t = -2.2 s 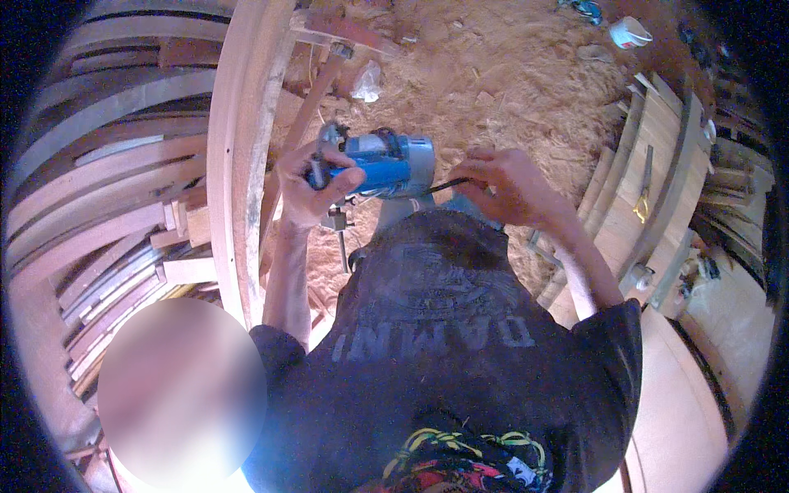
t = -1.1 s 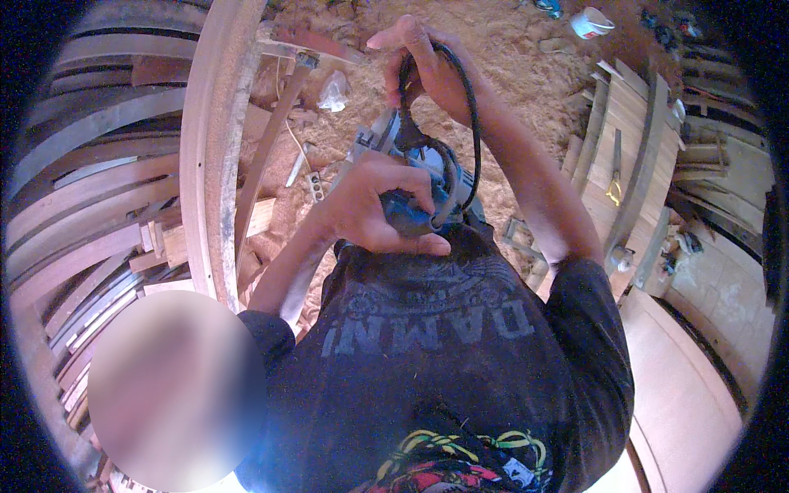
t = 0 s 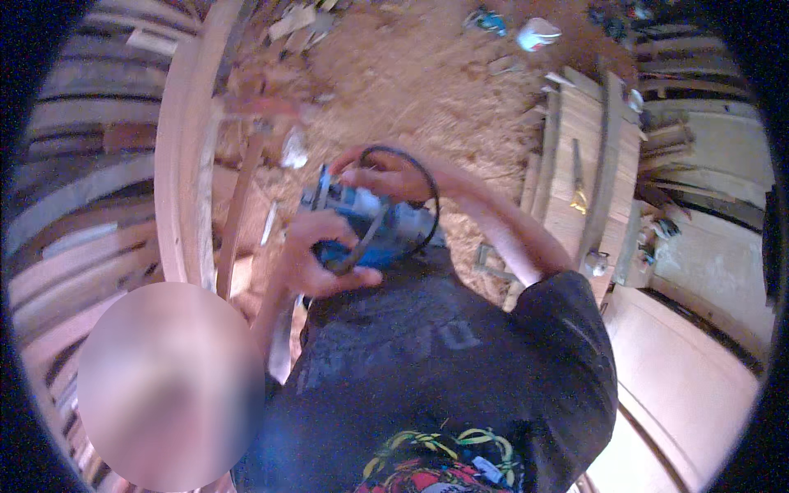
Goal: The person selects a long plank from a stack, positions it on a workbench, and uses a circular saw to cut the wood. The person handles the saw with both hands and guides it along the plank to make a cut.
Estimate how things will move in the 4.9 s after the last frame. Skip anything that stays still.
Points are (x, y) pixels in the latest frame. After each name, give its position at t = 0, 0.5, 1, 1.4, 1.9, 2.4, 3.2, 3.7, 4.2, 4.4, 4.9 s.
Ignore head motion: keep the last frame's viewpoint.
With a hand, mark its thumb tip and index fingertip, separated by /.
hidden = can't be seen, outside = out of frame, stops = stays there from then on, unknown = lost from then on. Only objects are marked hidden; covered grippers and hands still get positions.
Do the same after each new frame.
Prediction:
blue electric router: (367, 226) (403, 211) (430, 189) (432, 136) (455, 52) (452, 6) outside outside outside outside outside
left hand: (373, 281)/(347, 249) (403, 297)/(383, 243) (435, 252)/(415, 194) (454, 162)/(419, 142) (483, 98)/(478, 75) (484, 39)/(479, 28) outside outside outside outside outside
right hand: (348, 181)/(333, 173) (390, 113)/(387, 112) (419, 129)/(420, 129) (467, 154)/(462, 120) (480, 67)/(464, 78) (438, 34)/(433, 35) outside outside outside outside outside

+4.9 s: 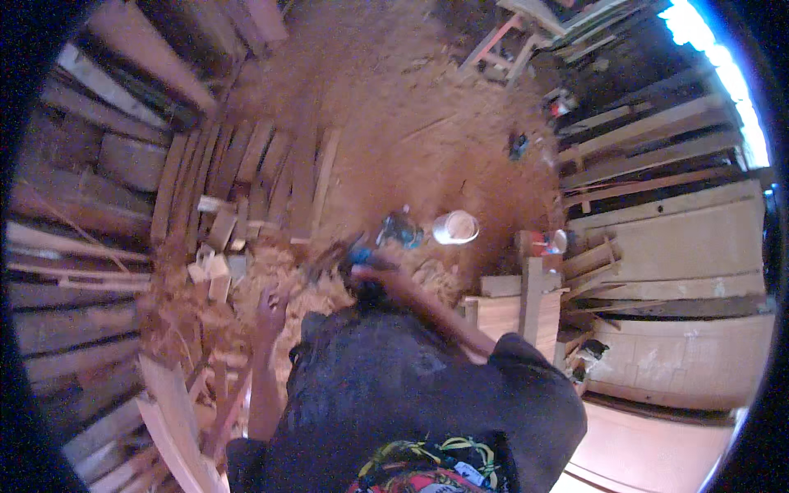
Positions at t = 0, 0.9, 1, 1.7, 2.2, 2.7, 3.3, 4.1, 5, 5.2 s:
blue electric router: (360, 265) (420, 186) (420, 185) (413, 193) stops
left hand: (286, 294)/(276, 283) (307, 286)/(304, 295) (312, 279)/(307, 288) (332, 287)/(329, 295) (322, 332)/(324, 332) (324, 409)/(324, 401) (349, 412)/(350, 403) (340, 417)/(339, 411) (388, 392)/(384, 393) (331, 367)/(324, 371)
right hand: (357, 272)/(358, 271) (423, 182)/(423, 180) (425, 181)/(427, 180) (397, 209)/(403, 205) (399, 211)/(401, 214) (321, 273)/(324, 271) (258, 333)/(262, 329) (244, 353)/(246, 349) (313, 476)/(310, 473) (329, 482)/(326, 479)

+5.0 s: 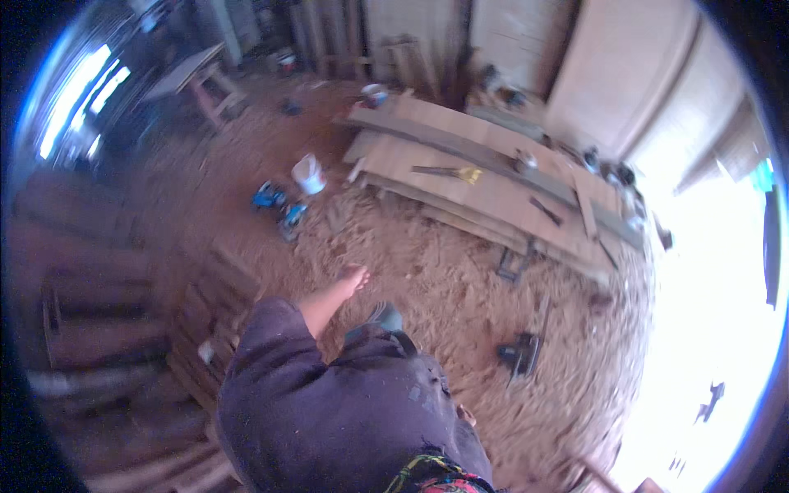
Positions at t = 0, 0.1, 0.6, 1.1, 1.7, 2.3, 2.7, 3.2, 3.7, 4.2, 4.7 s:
left hand: (360, 263)/(362, 268) (321, 308)/(323, 316) (365, 339)/(362, 346) (421, 335)/(416, 338) (413, 337)/(412, 342) (369, 317)/(368, 322) (369, 317)/(368, 319) (418, 325)/(416, 324) (489, 387)/(484, 384) (486, 335)/(482, 336) (499, 309)/(494, 309)
right hand: (457, 394)/(454, 396) (475, 381)/(472, 383) (486, 354)/(486, 356) (458, 346)/(457, 349) (459, 350)/(458, 353) (435, 356)/(432, 364) (426, 385)/(424, 386) (455, 405)/(452, 404) (433, 458)/(429, 455) (465, 430)/(461, 428) (479, 403)/(472, 401)

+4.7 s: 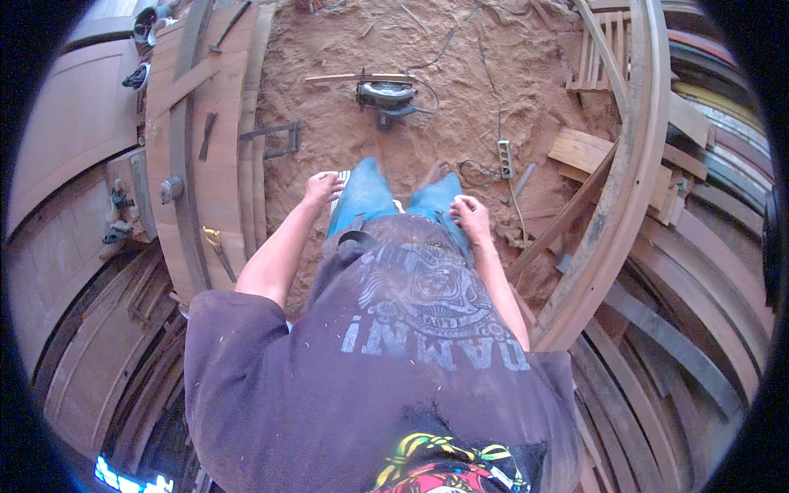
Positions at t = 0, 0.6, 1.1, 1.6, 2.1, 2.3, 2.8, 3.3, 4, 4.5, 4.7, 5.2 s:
teal circular saw with wooden guide: (386, 97) (386, 97) (386, 97) (393, 103) (376, 105) (397, 115) (468, 143) (555, 148) (680, 269) (716, 265) (716, 258) (674, 261)
left hand: (336, 173)/(338, 174) (344, 185)/(323, 175) (341, 187)/(327, 174) (340, 182)/(333, 178) (340, 180)/(333, 174) (344, 180)/(335, 155) (394, 183)/(411, 150) (431, 214)/(437, 214) (544, 225)/(585, 205) (488, 267)/(506, 273) (493, 199)/(496, 196) (451, 102)/(453, 96)
right hand: (455, 198)/(454, 198) (453, 177)/(450, 179) (411, 153)/(412, 151) (406, 134)/(405, 125) (392, 101)/(388, 113) (443, 113)/(434, 122) (492, 164)/(483, 178) (564, 171)/(546, 172) (654, 350)/(643, 344) (668, 361)/(667, 352) (678, 324)/(666, 319) (652, 274)/(646, 281)

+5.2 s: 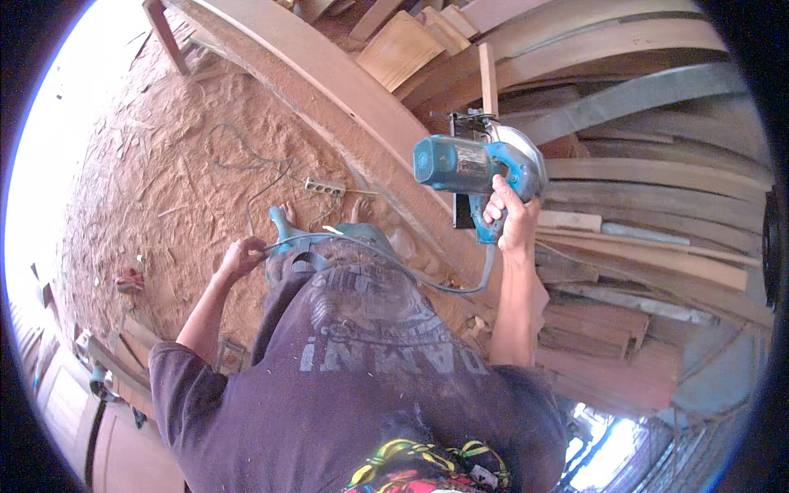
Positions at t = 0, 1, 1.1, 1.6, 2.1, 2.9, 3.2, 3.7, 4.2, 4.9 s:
teal circular saw with wooden guide: (487, 173) (461, 170) (476, 167) (482, 169) (478, 173) (456, 176) (438, 182) (451, 173) (449, 169) (444, 173)
left hand: (266, 256)/(262, 246) (484, 160)/(487, 148) (490, 166)/(484, 165) (483, 171)/(471, 178) (477, 170)/(468, 178) (486, 192)/(492, 177) (460, 194)/(457, 184) (465, 182)/(466, 178) (466, 178)/(465, 172) (460, 182)/(463, 177)
right hand: (497, 177)/(502, 186) (458, 201)/(455, 189) (469, 205)/(464, 188) (488, 183)/(485, 173) (473, 136)/(469, 130) (426, 112)/(423, 112) (439, 107)/(433, 105) (476, 189)/(473, 176) stops

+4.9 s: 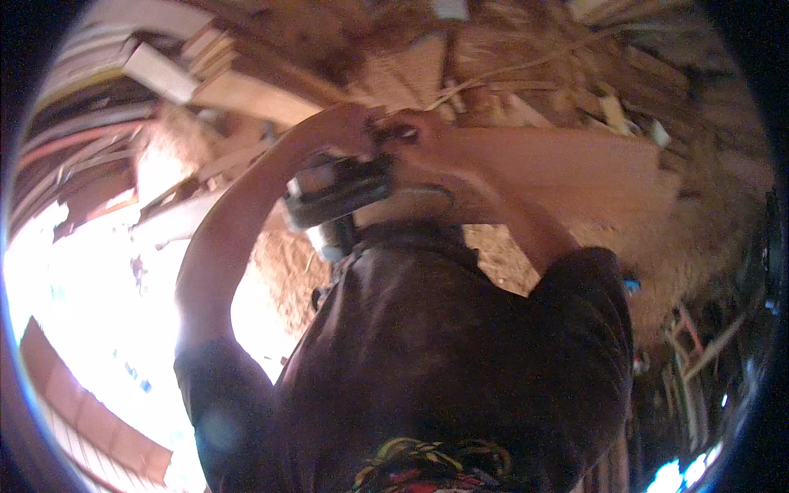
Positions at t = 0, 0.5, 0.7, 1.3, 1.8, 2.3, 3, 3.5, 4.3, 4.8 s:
teal circular saw with wooden guide: (335, 185) (338, 185) (336, 185) (346, 183) (354, 181) (352, 178) (328, 178) (330, 166) (529, 339) (555, 345)
left hand: (366, 158)/(379, 129) (368, 163)/(393, 118) (362, 162)/(388, 108) (376, 156)/(390, 121) (381, 155)/(396, 120) (389, 148)/(388, 136) (286, 190)/(276, 178) (346, 240)/(347, 232) (437, 309)/(443, 292) (384, 226)/(372, 221)
right hand: (378, 148)/(376, 132) (391, 143)/(393, 127) (391, 142)/(393, 127) (403, 133)/(401, 125) (421, 128)/(416, 121) (405, 134)/(403, 119) (347, 212)/(339, 180) (347, 187)/(344, 169) (539, 370)/(547, 356) (570, 346)/(560, 354)

